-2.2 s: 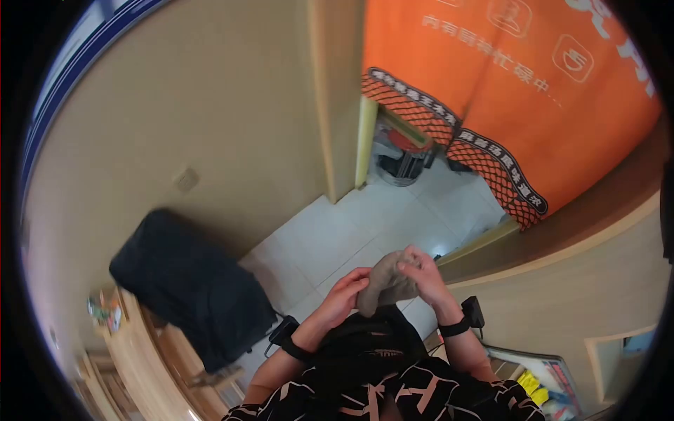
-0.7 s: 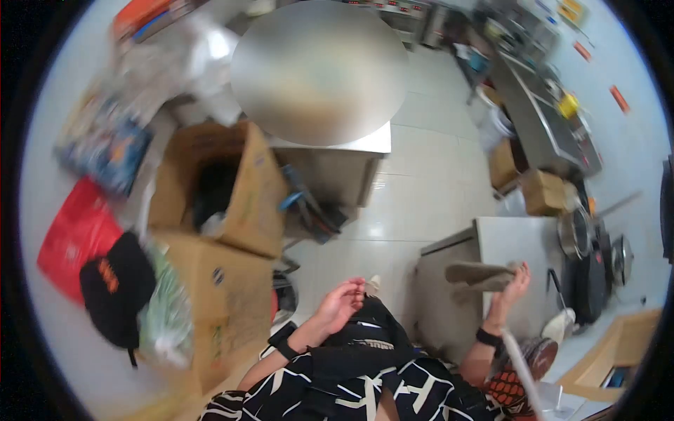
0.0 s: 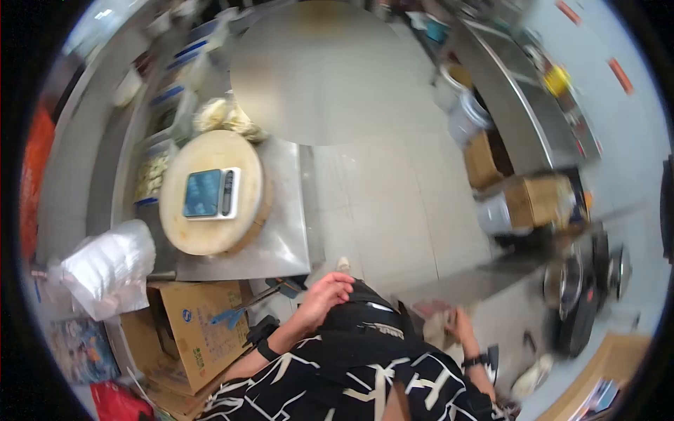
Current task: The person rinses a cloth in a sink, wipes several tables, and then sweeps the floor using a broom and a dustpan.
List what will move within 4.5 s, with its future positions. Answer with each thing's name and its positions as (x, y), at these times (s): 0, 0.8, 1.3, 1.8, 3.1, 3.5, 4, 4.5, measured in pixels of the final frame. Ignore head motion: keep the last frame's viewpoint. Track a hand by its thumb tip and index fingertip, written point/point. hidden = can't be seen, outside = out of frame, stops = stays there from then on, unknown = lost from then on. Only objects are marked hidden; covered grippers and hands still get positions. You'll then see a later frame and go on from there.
gray-brown cleaning cloth: (439, 328) (500, 154) (506, 84) (547, 123) hidden (526, 81) (556, 112) hidden
left hand: (343, 285)/(351, 282) (414, 73)/(416, 74) (452, 2)/(454, 4) (512, 24)/(514, 27) (453, 31)/(454, 34) (491, 38)/(491, 40) (549, 54)/(550, 58) (563, 93)/(563, 98)
right hand: (443, 324)/(451, 310) (487, 164)/(489, 168) (516, 88)/(517, 89) (553, 122)/(554, 125) (493, 52)/(491, 51) (533, 87)/(532, 86) (567, 110)/(567, 111) (573, 113)/(575, 115)

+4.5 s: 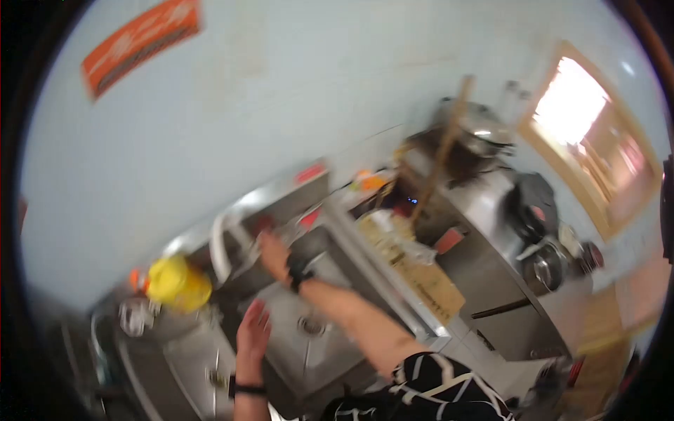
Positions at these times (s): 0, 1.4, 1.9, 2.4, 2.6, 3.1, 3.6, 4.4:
gray-brown cleaning cloth: hidden (251, 314) (268, 329) (276, 331) (273, 329) (265, 326) (276, 333) (277, 362)
left hand: (254, 313)/(257, 301) (250, 321)/(260, 316) (266, 323)/(261, 319) (268, 337)/(256, 321) (277, 328)/(268, 314) (257, 332)/(260, 326) (263, 332)/(268, 326) (279, 365)/(283, 365)
right hand: (264, 246)/(263, 237) (249, 330)/(252, 324) (262, 321)/(257, 312) (255, 324)/(259, 318) (240, 326)/(242, 322) (271, 315)/(268, 313) (267, 253)/(266, 254) (270, 351)/(263, 344)

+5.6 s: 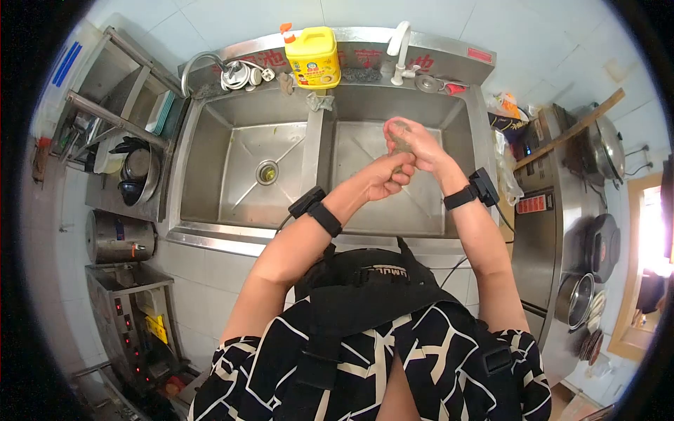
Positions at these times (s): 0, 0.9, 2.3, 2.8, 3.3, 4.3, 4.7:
gray-brown cleaning cloth: (401, 145) hidden (437, 357) (457, 398) (511, 377) (515, 419) outside
left hand: (411, 155)/(411, 161) (386, 227)/(385, 227) (456, 349)/(452, 350) (462, 403)/(473, 399) (512, 379)/(511, 374) outside outside
right hand: (392, 125)/(387, 129) (382, 196)/(386, 198) (443, 362)/(452, 345) (461, 397)/(467, 386) (494, 384)/(493, 377) outside outside

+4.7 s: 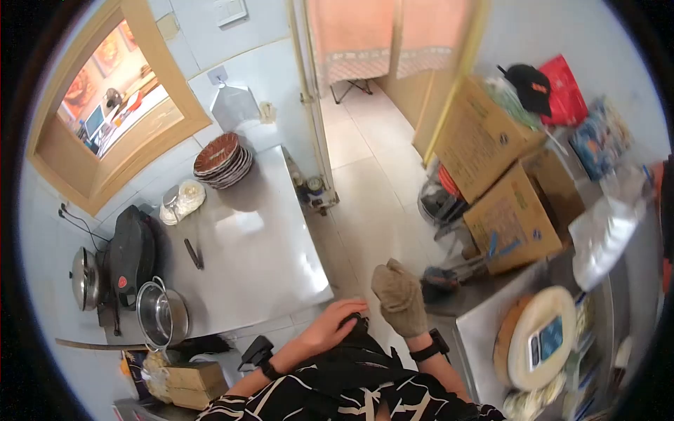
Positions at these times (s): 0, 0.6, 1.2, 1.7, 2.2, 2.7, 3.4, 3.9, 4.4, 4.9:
gray-brown cleaning cloth: (399, 297) (418, 143) (353, 42) (407, 28) (296, 44) (266, 27) (217, 38) (226, 31) (248, 20) (260, 16)
orange split doorway curtain: (384, 37) (384, 37) (338, 21) (475, 23) hidden hidden hidden hidden hidden hidden
left hand: (356, 323)/(365, 306) (307, 203)/(307, 199) (364, 87)/(365, 85) (347, 56)/(348, 56) (294, 35)/(295, 33) (260, 43)/(263, 43) (215, 49)/(216, 49) (213, 43)/(215, 43) (225, 30)/(226, 30) (238, 23)/(240, 23)
right hand: (380, 299)/(388, 273) (405, 143)/(404, 136) (357, 36)/(352, 34) (398, 23)/(398, 23) (300, 41)/(297, 44) (266, 24)/(261, 27) (218, 37)/(216, 37) (225, 32)/(225, 32) (248, 20)/(248, 20) (263, 15)/(265, 15)

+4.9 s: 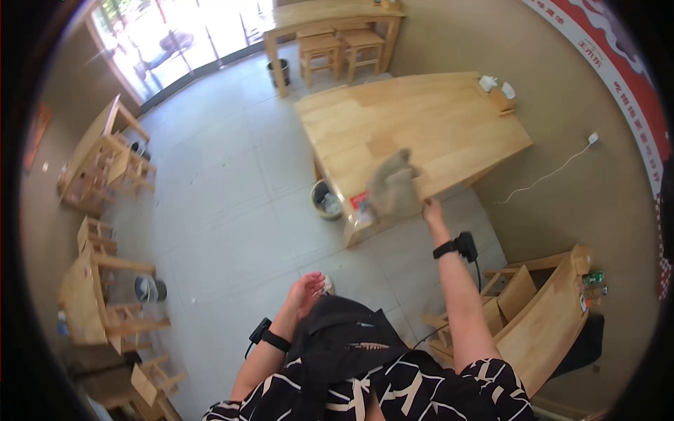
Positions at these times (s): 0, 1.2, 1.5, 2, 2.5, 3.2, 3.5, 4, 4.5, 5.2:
gray-brown cleaning cloth: (393, 187) (512, 122) (476, 109) (366, 101) (458, 101) (354, 176) (429, 106) (332, 102) (357, 197) (507, 134)
left hand: (314, 280)/(318, 274) (323, 191)/(321, 203) (317, 203)/(313, 214) (328, 191)/(322, 202) (342, 170)/(331, 177) (330, 202)/(329, 207) (334, 202)/(341, 209) (333, 199)/(338, 205) (322, 214)/(319, 216) (371, 175)/(356, 166)
right hand: (419, 203)/(420, 197) (510, 122)/(515, 121) (470, 107)/(474, 101) (370, 104)/(365, 100) (457, 93)/(460, 92) (357, 177)/(346, 174) (432, 102)/(429, 96) (326, 98)/(323, 91) (359, 206)/(348, 198) (511, 130)/(511, 125)

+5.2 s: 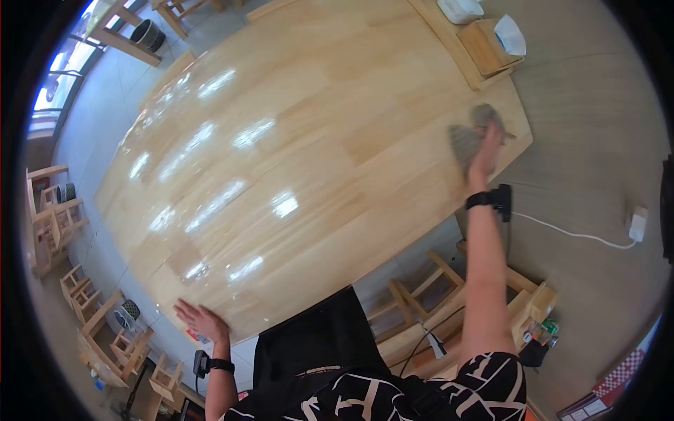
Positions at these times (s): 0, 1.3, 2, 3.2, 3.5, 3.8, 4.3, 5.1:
gray-brown cleaning cloth: (476, 137) (189, 338) (136, 206) (101, 181) (103, 159) (109, 158) (110, 160) (115, 126)
left hand: (201, 304)/(180, 299) (212, 394)/(210, 388) (118, 342)/(120, 336) (51, 142)/(55, 140) (60, 110)/(63, 109) (73, 71)/(76, 70) (83, 48)/(87, 48) outside
right hand: (486, 131)/(490, 119) (192, 337)/(179, 333) (132, 211)/(134, 198) (99, 178)/(104, 179) (102, 153)/(107, 156) (109, 149)/(114, 157) (112, 152)/(114, 159) (110, 124)/(116, 132)

